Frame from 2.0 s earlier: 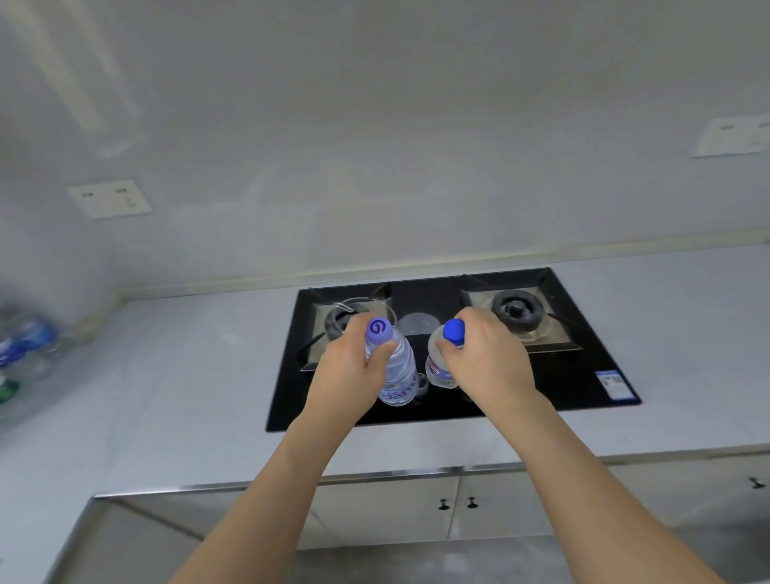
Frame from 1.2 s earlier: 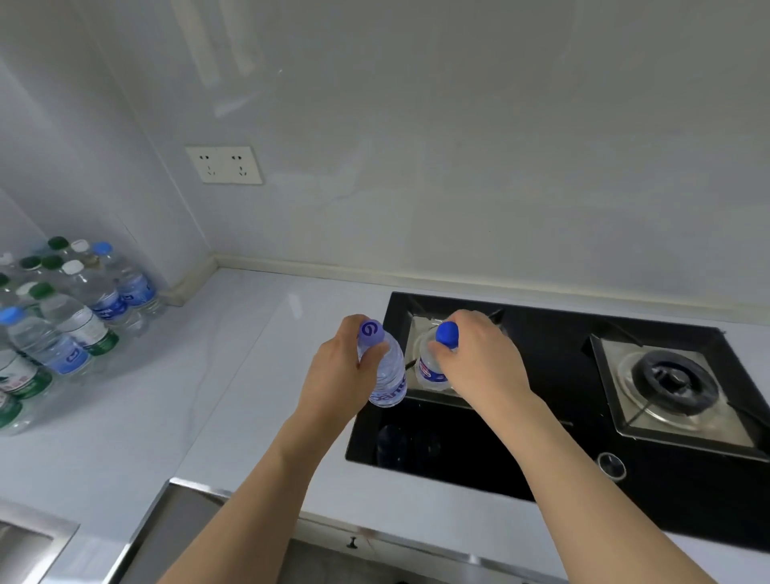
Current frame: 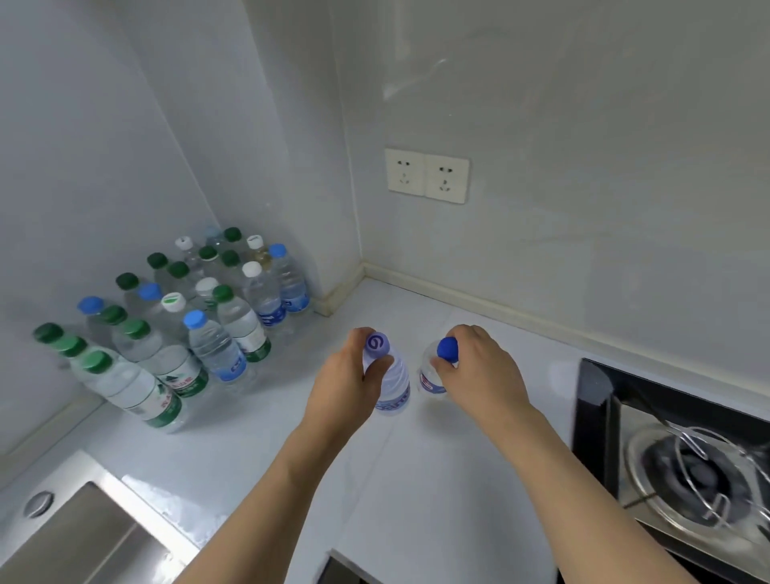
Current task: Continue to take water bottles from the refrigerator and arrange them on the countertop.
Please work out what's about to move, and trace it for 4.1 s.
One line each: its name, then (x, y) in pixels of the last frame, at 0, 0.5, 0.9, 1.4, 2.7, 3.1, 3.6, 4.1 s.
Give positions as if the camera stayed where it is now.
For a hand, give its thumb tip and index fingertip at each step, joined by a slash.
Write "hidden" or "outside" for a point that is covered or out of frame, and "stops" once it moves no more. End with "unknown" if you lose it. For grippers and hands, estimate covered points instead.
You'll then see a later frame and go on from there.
purple-capped water bottle: (387, 376) (223, 393) (180, 417) (165, 413) (158, 420) (158, 420) hidden hidden
small blue-capped water bottle: (434, 368) (279, 378) (222, 401) (201, 396) (197, 391) (197, 391) hidden hidden
left hand: (384, 350)/(374, 333) (204, 370)/(198, 355) (158, 398)/(153, 382) (141, 401)/(134, 390) (239, 359)/(228, 327) (378, 365)/(377, 331) (682, 546)/(691, 483) outside
right hand: (441, 351)/(451, 345) (268, 360)/(281, 351) (214, 386)/(218, 374) (184, 384)/(188, 371) (274, 369)/(290, 337) (411, 382)/(431, 350) outside unknown

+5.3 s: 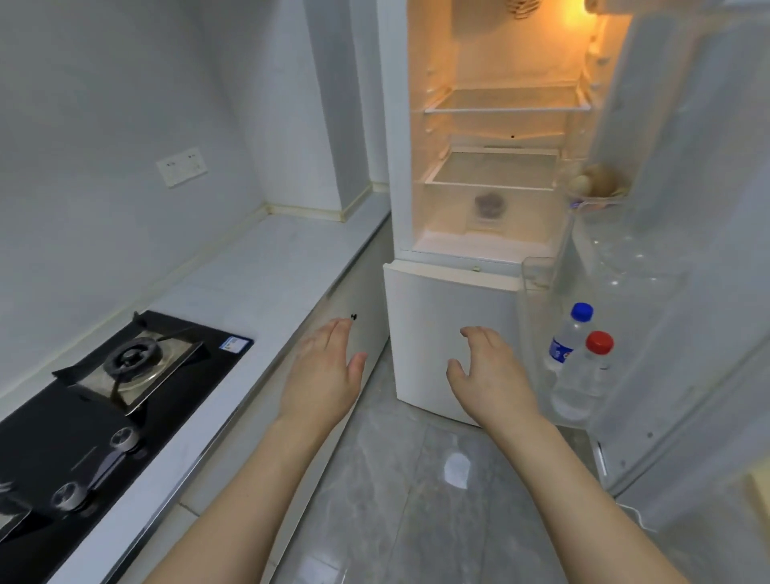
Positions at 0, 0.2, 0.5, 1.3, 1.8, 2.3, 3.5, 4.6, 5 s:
small blue-capped water bottle: (567, 341) (567, 341) (567, 341) (582, 341) (566, 338) (500, 270) outside outside hidden
red-capped clear water bottle: (582, 379) (582, 379) hidden hidden (588, 371) (573, 330) outside outside hidden
left hand: (358, 351)/(346, 323) (404, 332)/(393, 307) (465, 315)/(454, 290) (591, 320)/(591, 321) (566, 321)/(562, 312) (493, 269)/(485, 249) outside unknown
right hand: (455, 357)/(463, 325) (508, 347)/(517, 317) (574, 358)/(583, 337) (610, 396)/(603, 374) (599, 357)/(606, 346) (569, 337)/(583, 320) outside outside unknown

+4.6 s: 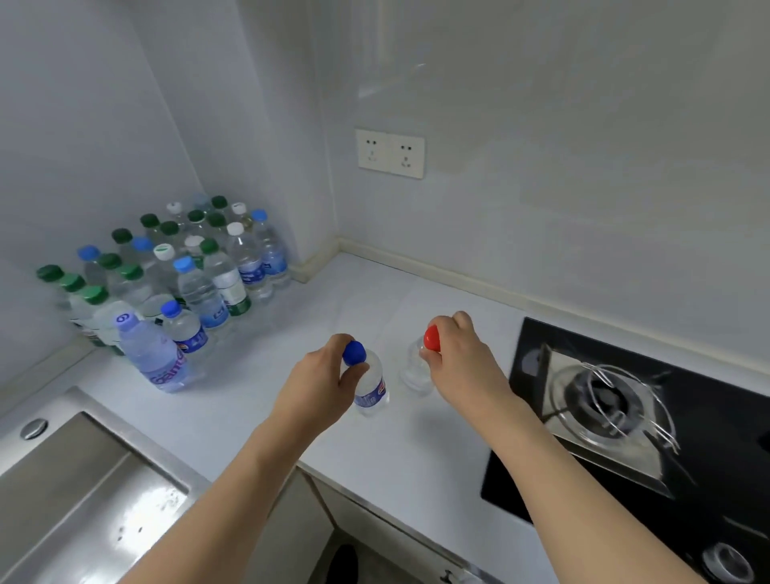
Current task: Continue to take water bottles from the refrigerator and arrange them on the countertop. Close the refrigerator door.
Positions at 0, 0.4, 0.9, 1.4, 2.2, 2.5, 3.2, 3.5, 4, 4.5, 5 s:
small blue-capped water bottle: (366, 380) (284, 328) (258, 327) (260, 326) (247, 318) (242, 315) (242, 315) hidden hidden hidden hidden
red-capped clear water bottle: (420, 362) (324, 304) (269, 293) (257, 290) (260, 288) (260, 288) (260, 288) hidden hidden hidden hidden
left hand: (360, 356)/(352, 344) (267, 294)/(260, 286) (237, 292)/(231, 288) (233, 295)/(230, 291) (240, 304)/(230, 278) (262, 297)/(251, 273) (468, 354)/(462, 314) (602, 439)/(604, 390) outside unknown
right hand: (425, 344)/(432, 338) (321, 283)/(326, 279) (263, 275)/(265, 270) (248, 273)/(247, 261) (271, 279)/(278, 256) (300, 288)/(308, 267) (529, 387)/(542, 353) (691, 524)/(716, 478) outside unknown

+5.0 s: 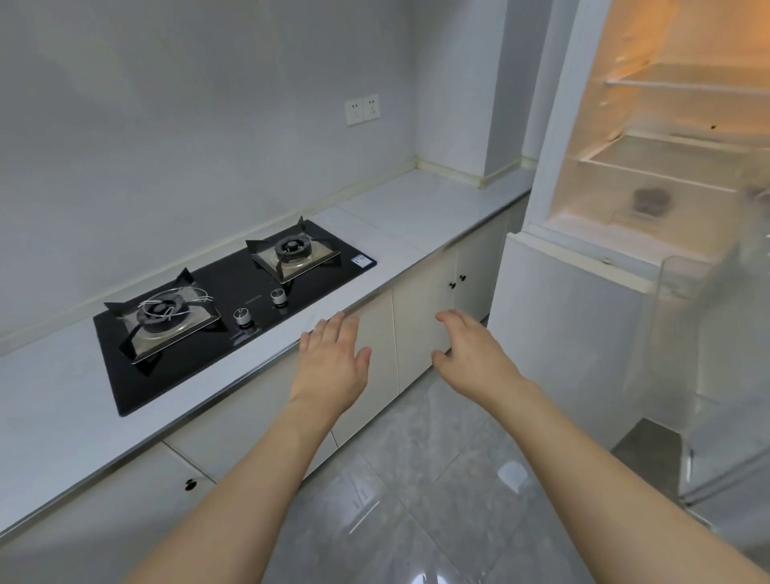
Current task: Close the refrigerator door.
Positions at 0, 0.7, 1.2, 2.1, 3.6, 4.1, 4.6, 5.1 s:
white refrigerator door: (728, 325) (728, 325) (728, 325) outside outside (757, 70) (722, 62) (687, 61)
left hand: (364, 345)/(351, 316) (491, 392)/(455, 348) (730, 358)/(678, 283) outside (762, 145)/outside (654, 112)/(650, 57) (589, 89)/(580, 42) (565, 75)/(549, 35)
right hand: (438, 348)/(438, 312) (620, 381)/(600, 323) outside outside outside (712, 65)/outside (648, 59)/outside (625, 48)/outside

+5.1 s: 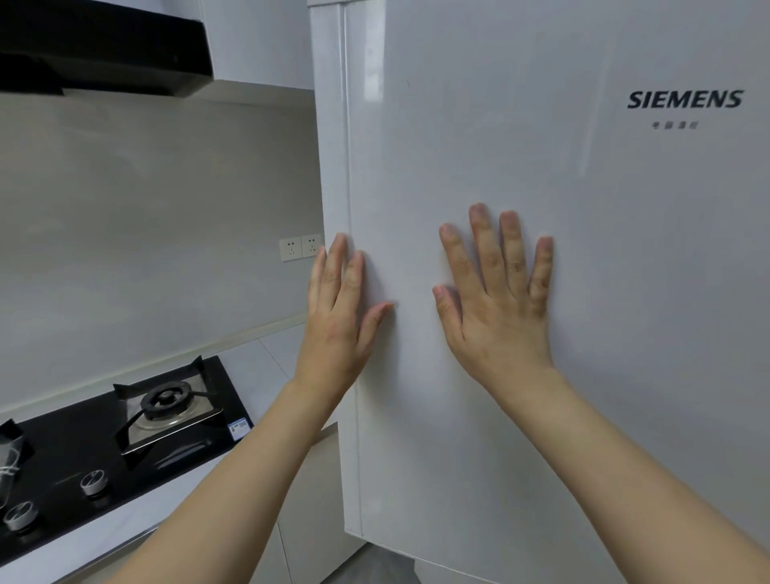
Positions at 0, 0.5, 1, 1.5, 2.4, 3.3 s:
white refrigerator door: (565, 283) (556, 259) (565, 251) (582, 247) (585, 245) (619, 278)
left hand: (384, 296)/(356, 249) (411, 259)/(393, 223) (436, 244)/(422, 213) (459, 236)/(448, 208) (467, 228)/(455, 201) (464, 233)/(457, 203)
right hand: (446, 279)/(460, 220) (463, 250)/(475, 199) (477, 236)/(489, 192) (494, 230)/(505, 190) (499, 226)/(512, 190) (493, 233)/(508, 189)

